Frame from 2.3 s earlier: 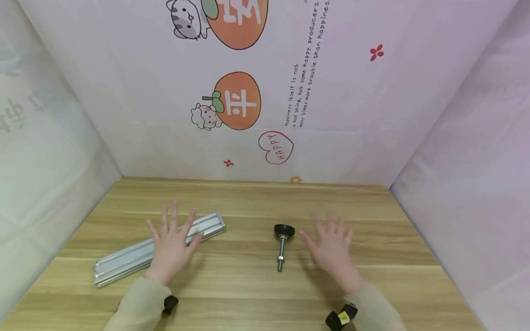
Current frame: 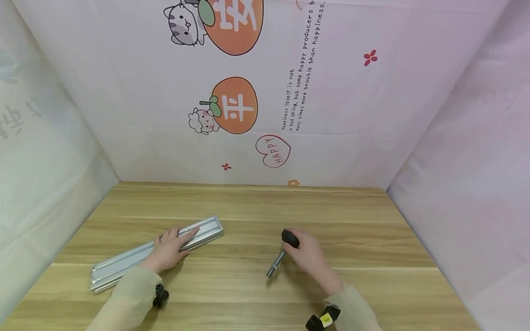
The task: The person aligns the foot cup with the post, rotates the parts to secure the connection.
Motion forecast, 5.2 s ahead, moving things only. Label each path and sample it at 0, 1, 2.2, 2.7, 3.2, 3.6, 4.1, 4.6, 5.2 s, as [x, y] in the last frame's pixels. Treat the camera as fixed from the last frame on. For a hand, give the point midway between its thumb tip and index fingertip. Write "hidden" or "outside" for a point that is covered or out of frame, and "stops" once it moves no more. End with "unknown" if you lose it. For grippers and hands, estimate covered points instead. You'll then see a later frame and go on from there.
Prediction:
silver aluminum post: [157, 254] [205, 218] [279, 229] stops
black foot cup with threaded stem: [283, 251] [299, 251] [313, 250] [327, 219] [337, 166] [327, 153] [314, 149] [297, 150] [293, 149]
left hand: [199, 239] [219, 219] [282, 217] [284, 223] [283, 228] [284, 230] stops
right hand: [289, 236] [307, 234] [321, 234] [336, 204] [354, 148] [345, 132] [325, 128] [298, 137] [289, 137]

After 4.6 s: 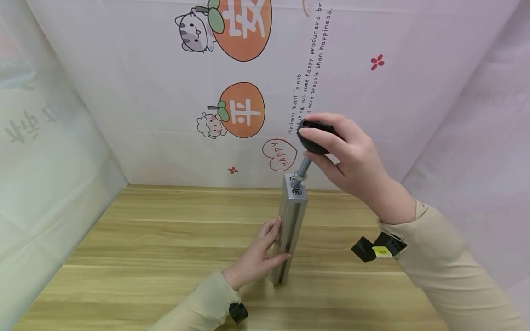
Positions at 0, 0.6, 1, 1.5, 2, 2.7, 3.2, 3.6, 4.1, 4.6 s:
right hand: [308, 141] [299, 142] [300, 143] [310, 137] [300, 133] [296, 131] [306, 133] [317, 135] [313, 131] [304, 126]

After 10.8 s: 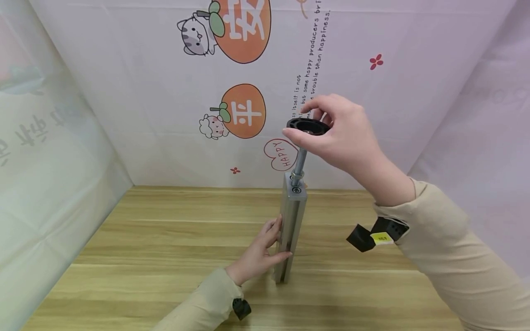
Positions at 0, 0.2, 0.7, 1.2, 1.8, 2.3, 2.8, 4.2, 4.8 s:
right hand: [300, 125] [299, 126] [307, 125] [318, 123] [319, 122] [306, 123] [307, 131] [321, 129] [310, 124]

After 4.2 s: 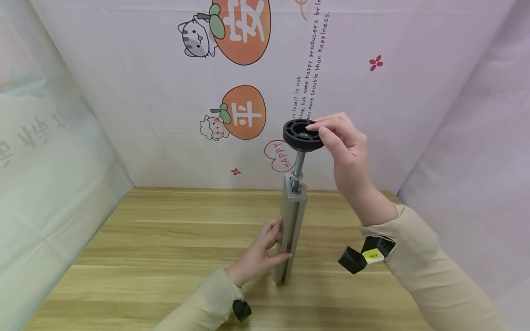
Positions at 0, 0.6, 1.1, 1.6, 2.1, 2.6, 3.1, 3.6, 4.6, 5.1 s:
right hand: [320, 130] [308, 124] [311, 121] [307, 126] [300, 126] [296, 125] [310, 122] [314, 126] [318, 128] [316, 123]

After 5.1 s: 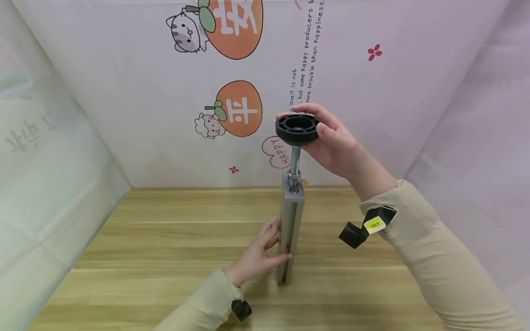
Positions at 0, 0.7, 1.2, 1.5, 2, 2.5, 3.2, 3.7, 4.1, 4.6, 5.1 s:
right hand: [310, 118] [311, 120] [307, 119] [303, 125] [297, 126] [299, 126] [304, 119] [307, 109] [307, 114] [310, 123] [312, 122]

